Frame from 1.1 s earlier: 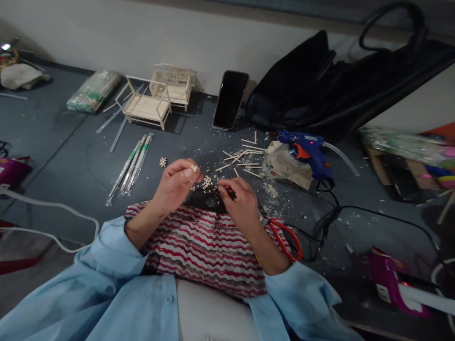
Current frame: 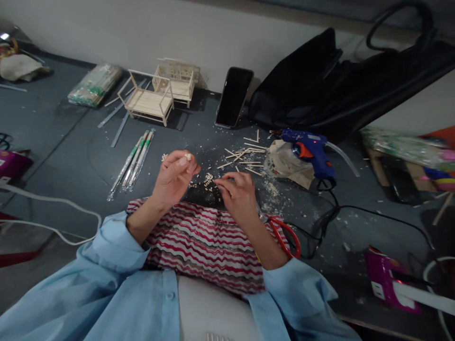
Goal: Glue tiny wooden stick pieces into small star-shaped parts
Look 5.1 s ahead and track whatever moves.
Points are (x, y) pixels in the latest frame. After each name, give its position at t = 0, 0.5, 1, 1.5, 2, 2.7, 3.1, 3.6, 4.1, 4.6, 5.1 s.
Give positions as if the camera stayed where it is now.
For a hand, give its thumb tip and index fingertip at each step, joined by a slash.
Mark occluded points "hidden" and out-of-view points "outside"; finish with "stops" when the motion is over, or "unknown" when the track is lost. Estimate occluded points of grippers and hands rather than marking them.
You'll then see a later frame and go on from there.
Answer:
small wooden star-shaped part: (188, 156) (207, 168) (209, 169) (219, 183) (222, 186) (223, 186) (223, 186) (222, 186) (223, 186) (222, 185) (218, 178)
left hand: (190, 158)/(189, 160) (205, 170)/(205, 169) (208, 171)/(207, 171) (219, 185)/(217, 181) (221, 188)/(218, 184) (222, 189)/(219, 185) (222, 189)/(219, 185) (223, 189)/(219, 185) (222, 189)/(219, 185) (223, 189)/(219, 185) (217, 178)/(216, 178)
right hand: (222, 184)/(213, 181) (215, 188)/(212, 189) (214, 189)/(211, 189) (227, 186)/(225, 191) (225, 186)/(224, 194) (226, 186)/(224, 194) (225, 186)/(223, 194) (225, 186)/(223, 193) (226, 186)/(223, 193) (225, 186)/(222, 192) (225, 186)/(226, 184)

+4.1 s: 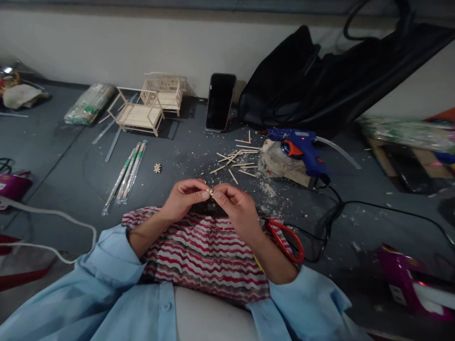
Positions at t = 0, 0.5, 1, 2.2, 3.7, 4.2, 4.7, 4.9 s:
small wooden star-shaped part: (211, 191) (211, 191) (206, 183) (211, 190) (191, 172) stops
blue hot glue gun: (301, 145) (301, 145) (301, 145) (301, 145) hidden (270, 167) (247, 180) (243, 183)
left hand: (210, 195)/(208, 191) (211, 195)/(207, 190) (204, 184)/(205, 184) (212, 197)/(210, 189) (190, 173)/(195, 177) (189, 171)/(194, 176) (191, 173)/(195, 177) (192, 174)/(196, 178)
right hand: (214, 191)/(213, 198) (213, 191)/(212, 198) (214, 191)/(215, 189) (216, 191)/(216, 188) unknown

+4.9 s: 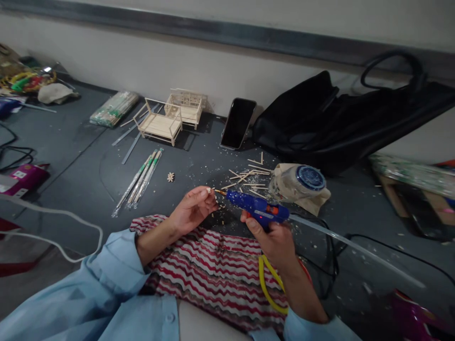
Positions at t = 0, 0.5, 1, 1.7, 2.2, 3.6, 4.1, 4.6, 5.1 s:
small wooden star-shaped part: (209, 189) (209, 190) (210, 191) (208, 189) (197, 182) (188, 180) (190, 181) (195, 181) (220, 204)
blue hot glue gun: (259, 207) (256, 209) (254, 209) (280, 203) (314, 177) (315, 182) stops
left hand: (209, 191)/(211, 194) (209, 191)/(212, 194) (209, 191)/(212, 194) (208, 189)/(210, 191) (195, 184)/(196, 186) (188, 181)/(190, 183) (189, 181)/(191, 182) (194, 181)/(196, 182) (218, 206)/(218, 205)
right hand: (246, 215)/(242, 219) (244, 217)/(239, 216) (244, 217)/(239, 216) (269, 214)/(273, 211) (305, 174)/(307, 186) (204, 203)/(197, 202) (199, 206)/(197, 206) (207, 202)/(205, 204) (236, 216)/(242, 215)

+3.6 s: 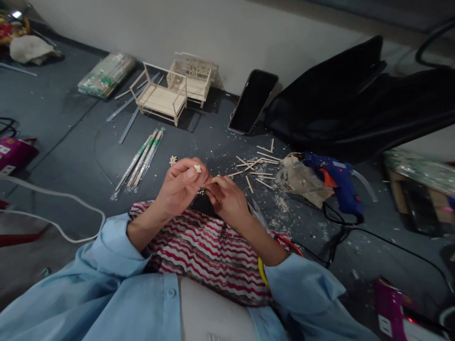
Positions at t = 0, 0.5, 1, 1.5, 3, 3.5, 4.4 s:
small wooden star-shaped part: (198, 169) (200, 169) (204, 169) (229, 195) (233, 203) (231, 198) (234, 205)
tiny wooden stick piece: hidden hidden hidden (245, 213) (238, 205) (248, 205) (238, 209)
left hand: (198, 170)/(200, 172) (198, 170)/(201, 171) (204, 170)/(205, 170) (228, 197)/(226, 195) (233, 205)/(232, 201) (231, 201)/(230, 198) (234, 207)/(232, 203)
right hand: (209, 190)/(201, 189) (203, 193)/(201, 193) (213, 191)/(210, 192) (246, 209)/(252, 208) (244, 206)/(247, 204) (249, 203)/(247, 198) (240, 207)/(249, 209)

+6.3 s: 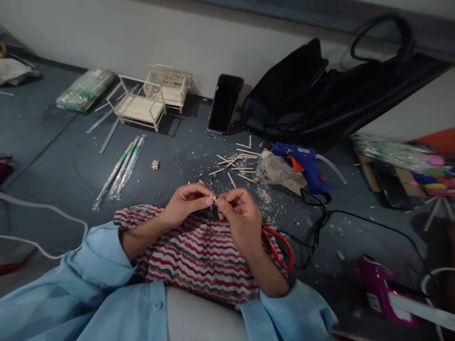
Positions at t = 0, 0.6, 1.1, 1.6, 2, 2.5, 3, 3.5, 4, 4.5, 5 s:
small wooden star-shaped part: (214, 198) (211, 191) (213, 194) (214, 196) (213, 196) (204, 187) (195, 175) (193, 172) (196, 175) stops
blue hot glue gun: (302, 161) (302, 161) (302, 161) (302, 161) (302, 161) (302, 161) (299, 157) (267, 171) (256, 189) (246, 195) hidden
left hand: (213, 201)/(212, 198) (209, 193)/(209, 190) (210, 195)/(211, 193) (212, 199)/(212, 195) (212, 199)/(212, 197) (204, 187)/(206, 189) (195, 175)/(196, 180) (193, 172)/(196, 177) (195, 174)/(197, 178) stops
right hand: (217, 197)/(227, 201) (213, 202)/(219, 190) (214, 202)/(217, 185) (217, 200)/(222, 185) (221, 199)/(222, 185) (246, 193)/(246, 183) (294, 172)/(297, 176) (252, 190)/(252, 174) (239, 197)/(238, 198) (236, 198)/(232, 205) unknown

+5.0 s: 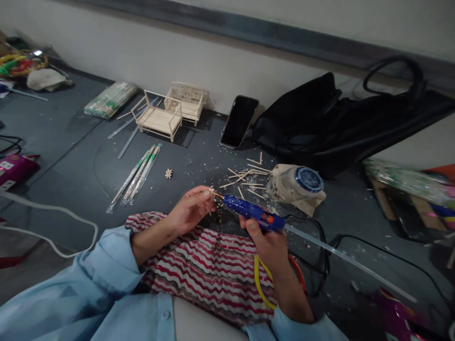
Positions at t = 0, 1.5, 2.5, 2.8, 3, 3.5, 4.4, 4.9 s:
small wooden star-shaped part: (212, 190) (212, 191) (198, 178) (191, 174) (187, 171) (188, 169) (186, 166) (193, 171)
blue hot glue gun: hidden (253, 213) (311, 186) (309, 182) (312, 187) stops
left hand: (211, 191)/(212, 194) (211, 191)/(212, 193) (198, 177)/(197, 180) (192, 172)/(193, 177) (188, 167)/(189, 172) (189, 166)/(190, 172) (187, 162)/(187, 168) (196, 171)/(196, 175)

